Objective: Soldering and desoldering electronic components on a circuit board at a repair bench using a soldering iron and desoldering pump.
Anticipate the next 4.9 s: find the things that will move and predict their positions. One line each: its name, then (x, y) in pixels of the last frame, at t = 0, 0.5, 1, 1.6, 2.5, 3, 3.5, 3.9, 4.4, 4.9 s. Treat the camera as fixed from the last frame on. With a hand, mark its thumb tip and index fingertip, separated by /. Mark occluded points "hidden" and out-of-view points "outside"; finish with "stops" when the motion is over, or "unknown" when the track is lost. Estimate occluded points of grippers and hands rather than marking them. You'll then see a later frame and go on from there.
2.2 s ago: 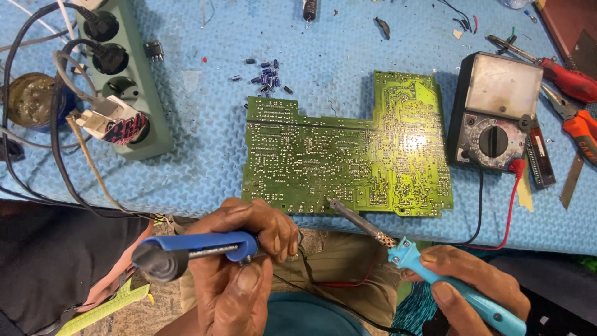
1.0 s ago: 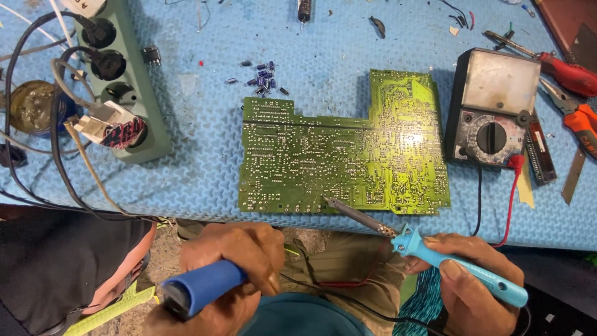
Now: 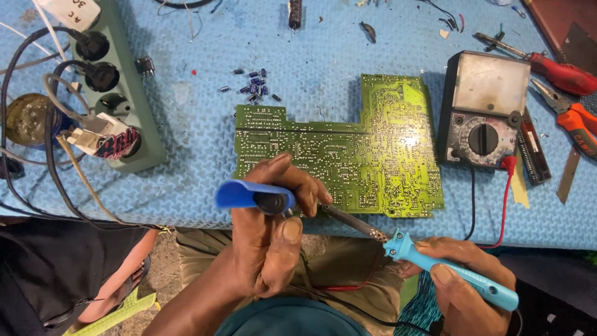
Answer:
light blue soldering iron: (411, 253) (434, 268) (407, 266) (403, 263) (407, 265) (415, 270) (412, 272) (435, 240) (449, 221) (473, 231)
blue and silver desoldering pump: (275, 201) (283, 207) (204, 265) (207, 275) (285, 203) (293, 196) (203, 260) (175, 246) (200, 171) (193, 150)
left hand: (289, 224)/(284, 163) (300, 226)/(304, 177) (224, 288)/(208, 236) (152, 314)/(252, 272) (306, 225)/(309, 173) (315, 218)/(323, 170) (245, 283)/(219, 234) (179, 285)/(180, 208) (219, 187)/(187, 141) (215, 171)/(201, 127)
right hand: (437, 271)/(419, 247) (455, 285)/(446, 262) (428, 288)/(418, 261) (424, 285)/(414, 260) (428, 288)/(413, 261) (437, 297)/(425, 268) (435, 298)/(423, 272) (420, 269)/(427, 267) (420, 261)/(431, 246) (411, 251)/(418, 256)

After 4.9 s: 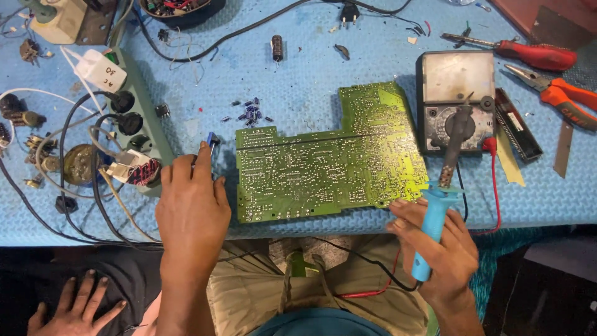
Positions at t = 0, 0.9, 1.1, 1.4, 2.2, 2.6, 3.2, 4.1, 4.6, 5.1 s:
light blue soldering iron: (439, 201) (418, 169) (418, 169) (424, 174) (442, 184) (435, 189) (431, 228) (402, 253) (393, 246) (387, 243)
blue and silver desoldering pump: (202, 168) (205, 195) stops
green circuit board: (331, 163) (322, 154) (319, 153) (325, 154) (331, 157) (328, 156) stops
left hand: (218, 181)/(204, 146) (234, 226)/(220, 210) (239, 218)/(217, 210) (296, 213)/(295, 205) (294, 215)/(294, 227) (301, 213)/(299, 190) (293, 214)/(298, 204) (299, 205)/(296, 189) (293, 201)/(295, 187) (297, 199)/(294, 184)
right hand: (389, 227)/(394, 230) (353, 200)/(375, 203) (351, 201)/(376, 205) (356, 209)/(378, 208) (368, 216)/(398, 214) (368, 216)/(395, 218) (414, 283)/(412, 254) (433, 283)/(423, 258) (424, 275)/(412, 247) (416, 270)/(402, 244)

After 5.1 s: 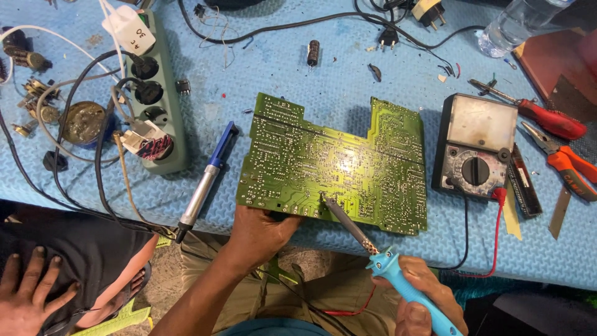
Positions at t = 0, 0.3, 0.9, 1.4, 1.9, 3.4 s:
light blue soldering iron: (390, 269) (388, 268) (393, 267) (391, 267) (394, 264) (480, 207)
green circuit board: (335, 166) (334, 166) (335, 165) (335, 166) (334, 167) (404, 123)
left hand: (305, 206)/(306, 190) (301, 205)/(306, 194) (308, 204)/(307, 194) (306, 204)/(305, 192) (304, 204)/(305, 191) (282, 173)/(275, 149)
right hand: (418, 302)/(404, 272) (415, 303)/(404, 274) (423, 299)/(407, 270) (417, 302)/(406, 272) (422, 293)/(406, 263) (437, 220)/(465, 225)

